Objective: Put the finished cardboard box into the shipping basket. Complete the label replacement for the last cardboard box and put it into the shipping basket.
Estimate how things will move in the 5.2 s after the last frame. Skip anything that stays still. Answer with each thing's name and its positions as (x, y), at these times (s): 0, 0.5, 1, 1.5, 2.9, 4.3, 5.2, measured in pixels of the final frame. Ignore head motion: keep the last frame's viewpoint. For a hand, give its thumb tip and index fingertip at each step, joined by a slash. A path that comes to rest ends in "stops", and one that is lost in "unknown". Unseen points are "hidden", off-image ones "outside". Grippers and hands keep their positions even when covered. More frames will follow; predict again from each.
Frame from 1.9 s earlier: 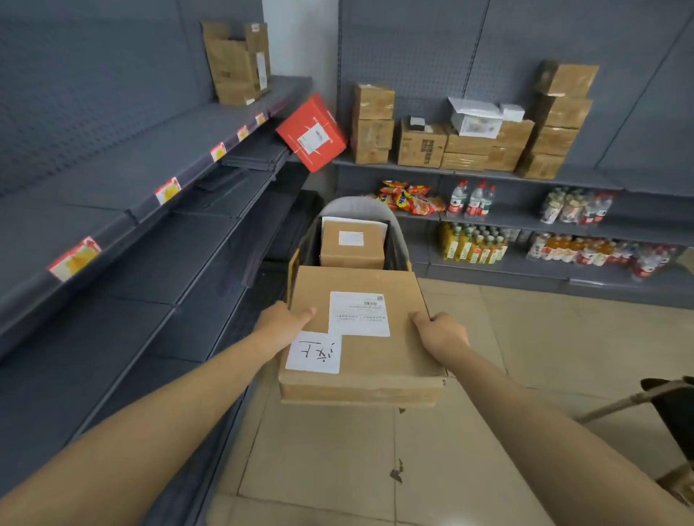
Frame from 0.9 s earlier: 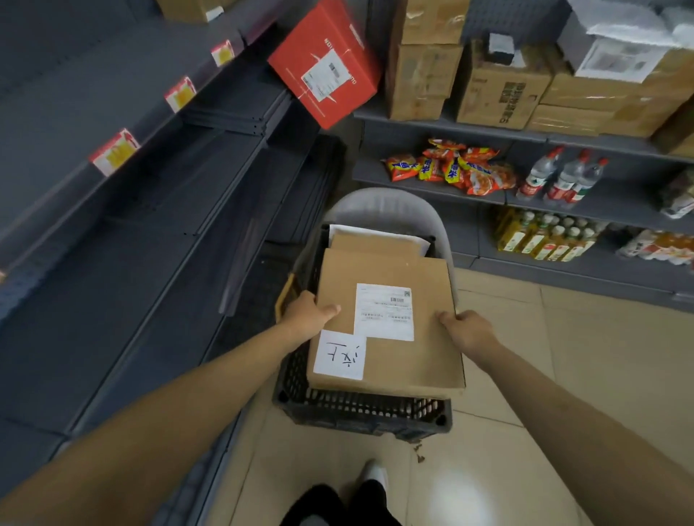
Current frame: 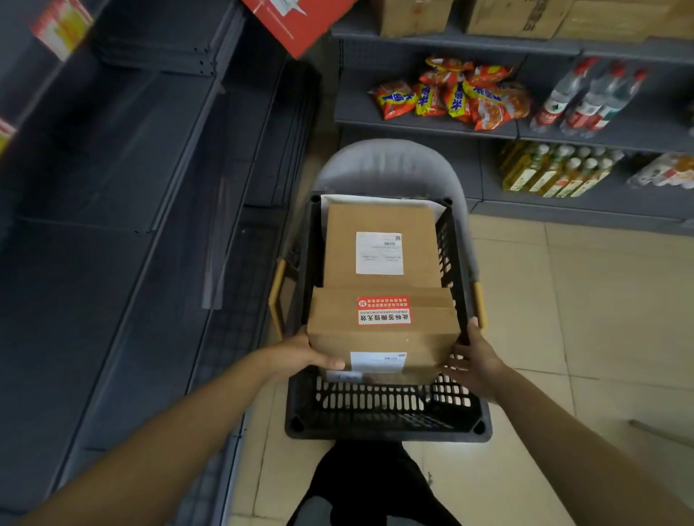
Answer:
cardboard box with red sticker and handwritten note: (382, 334) (385, 336) (380, 343) (380, 337) (468, 516) hidden hidden
left hand: (346, 370)/(341, 330) (349, 334)/(340, 331) (353, 342)/(329, 327) (348, 331)/(325, 303) outside unknown
right hand: (464, 321)/(444, 338) (447, 338)/(436, 336) (446, 327)/(436, 336) (444, 310)/(453, 321) (39, 492)/(3, 429) unknown

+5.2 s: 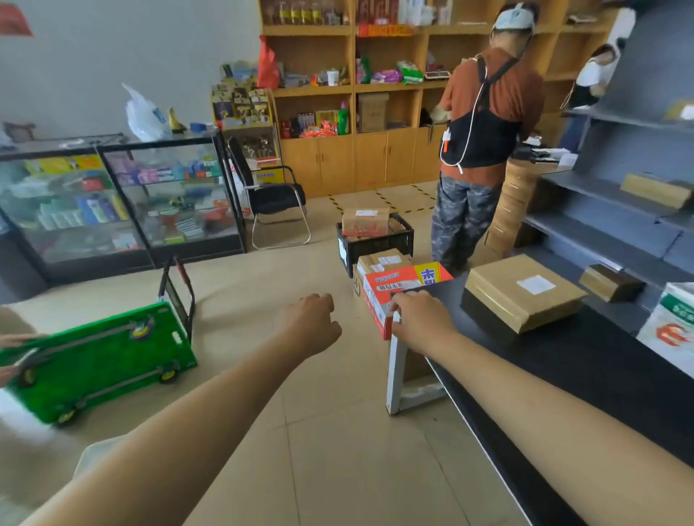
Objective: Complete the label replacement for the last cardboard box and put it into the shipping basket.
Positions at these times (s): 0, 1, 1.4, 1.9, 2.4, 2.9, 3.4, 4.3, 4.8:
flat brown cardboard box: (523, 291) (523, 291) (523, 291) (520, 289) (519, 301) (541, 302) (609, 363) (602, 406) (603, 407)
narrow white shipping label: (536, 284) (536, 284) (536, 284) (536, 284) (536, 284) (558, 291) (637, 355) (629, 404) (628, 407)
left hand: (335, 316)/(329, 302) (484, 239)/(489, 235) (509, 248)/(514, 245) (508, 256)/(509, 256) (507, 265)/(501, 265) (526, 263)/(521, 263) (588, 313)/(578, 306) (591, 365)/(569, 349) (589, 365)/(568, 350)
right hand: (396, 316)/(392, 306) (526, 258)/(527, 254) (546, 272)/(550, 269) (548, 286)/(553, 292) (550, 299)/(560, 311) (576, 301)/(585, 314) (660, 378)/(656, 382) (660, 429)/(693, 434) (662, 409)/(666, 409)

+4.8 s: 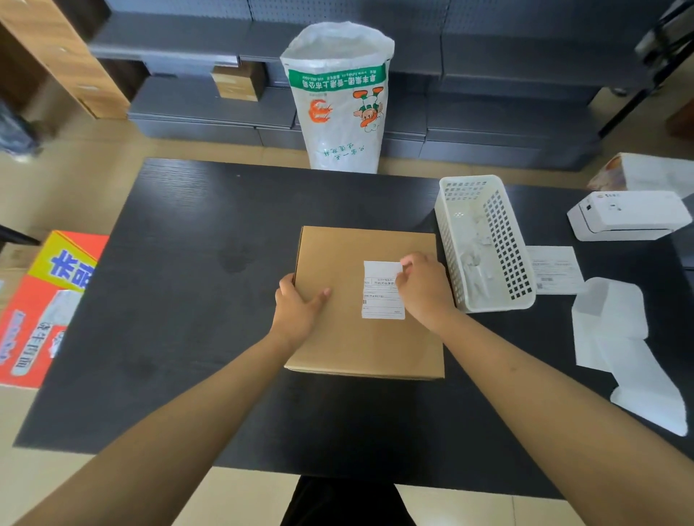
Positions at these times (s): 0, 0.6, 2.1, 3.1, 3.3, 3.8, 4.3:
narrow white shipping label: (383, 290) (384, 290) (396, 297) (477, 263) (473, 266) (468, 281) (468, 281)
white perforated plastic tray: (484, 242) (484, 242) (484, 242) (483, 245) (480, 247) (477, 253) (475, 253)
left hand: (329, 285)/(297, 274) (328, 286)/(295, 273) (340, 287)/(309, 280) (340, 285)/(307, 273) (342, 285)/(307, 274) (340, 287)/(308, 258) (377, 245)/(379, 220)
right hand: (403, 268)/(402, 260) (400, 260)/(400, 262) (417, 279)/(415, 284) (480, 268)/(487, 263) (477, 269)/(486, 271) (481, 260)/(492, 256) (476, 253)/(479, 236)

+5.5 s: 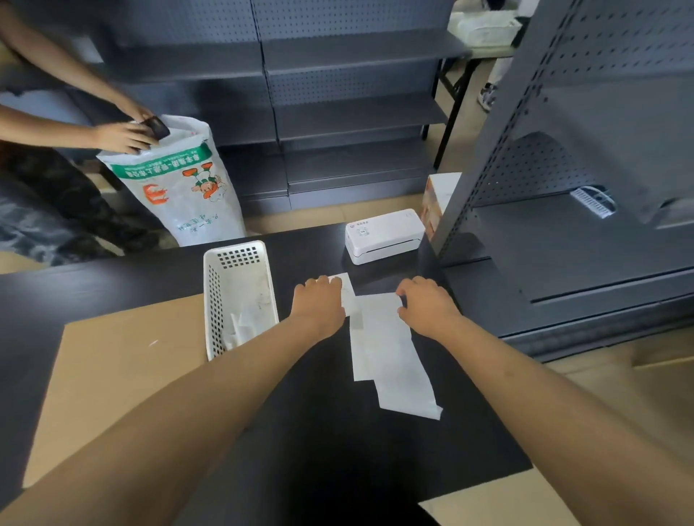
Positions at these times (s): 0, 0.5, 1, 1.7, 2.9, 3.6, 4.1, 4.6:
square white shipping label with QR code: hidden hidden hidden hidden (399, 457) (415, 461) stops
long white label backing strip: (390, 352) (390, 352) (393, 341) (394, 394) (387, 404) (395, 406) stops
left hand: (341, 304)/(335, 280) (365, 301)/(357, 285) (365, 284)/(365, 283) (370, 427)/(383, 411) (405, 428)/(403, 415) (403, 411)/(405, 409) (415, 413)/(415, 411) (414, 417)/(414, 413)
right hand: (401, 304)/(400, 287) (393, 295)/(384, 286) (425, 283)/(418, 278) (415, 360)/(414, 382) (409, 437)/(407, 437) (423, 434)/(415, 433) (422, 433)/(415, 428) (425, 433)/(415, 425)

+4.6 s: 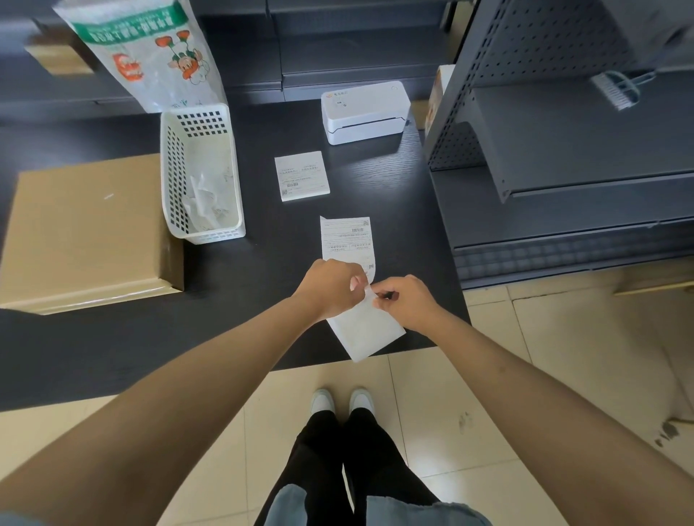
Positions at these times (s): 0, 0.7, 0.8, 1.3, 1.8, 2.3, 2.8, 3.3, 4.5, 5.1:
square white shipping label with QR code: (363, 324) (321, 257) (312, 243) (296, 197) (331, 226) (336, 214) (200, 218) (54, 218) (92, 220) (78, 217)
long white label backing strip: (354, 280) (380, 296) (383, 296) (376, 276) (358, 272) stops
left hand: (363, 281)/(365, 280) (292, 227)/(293, 228) (277, 216)/(277, 216) (277, 198)/(275, 198) (314, 220)/(318, 218) (323, 240)/(313, 226) (149, 201)/(155, 210) outside/(1, 217) (44, 205)/(50, 212) (72, 224)/(63, 190)
right hand: (375, 300)/(366, 293) (414, 300)/(412, 311) (418, 304)/(414, 311) (411, 251)/(403, 244) (344, 201)/(341, 220) (351, 203)/(351, 206) (216, 205)/(219, 202) (83, 200)/(82, 207) (117, 207)/(139, 180) (88, 222)/(88, 185)

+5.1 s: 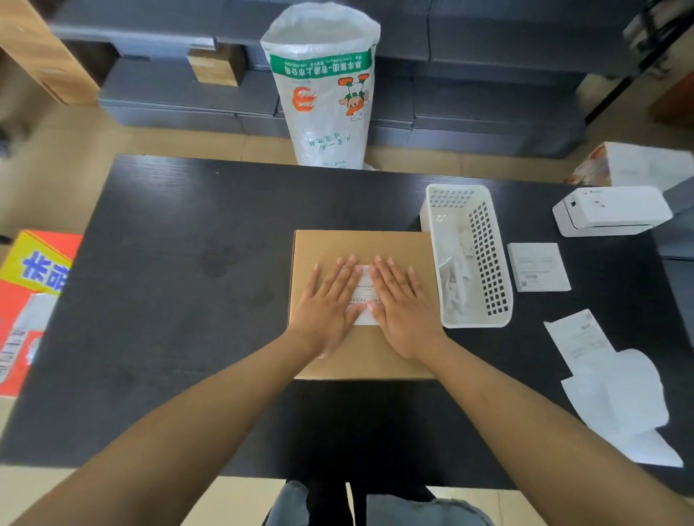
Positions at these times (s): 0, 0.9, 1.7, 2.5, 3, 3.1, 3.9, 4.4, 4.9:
flat brown cardboard box: (364, 304) (364, 304) (336, 311) (355, 257) (630, 279) outside outside outside outside
square white shipping label with QR code: (365, 294) (348, 299) (336, 301) (359, 236) (677, 252) outside outside outside outside
left hand: (360, 301)/(354, 264) (333, 304)/(327, 264) (282, 298)/(262, 298) (298, 230)/(277, 232) (603, 208)/(541, 197) outside/(644, 244) outside outside outside
right hand: (373, 300)/(376, 262) (365, 301)/(376, 265) (389, 301)/(409, 305) (425, 252)/(430, 255) outside outside outside outside outside

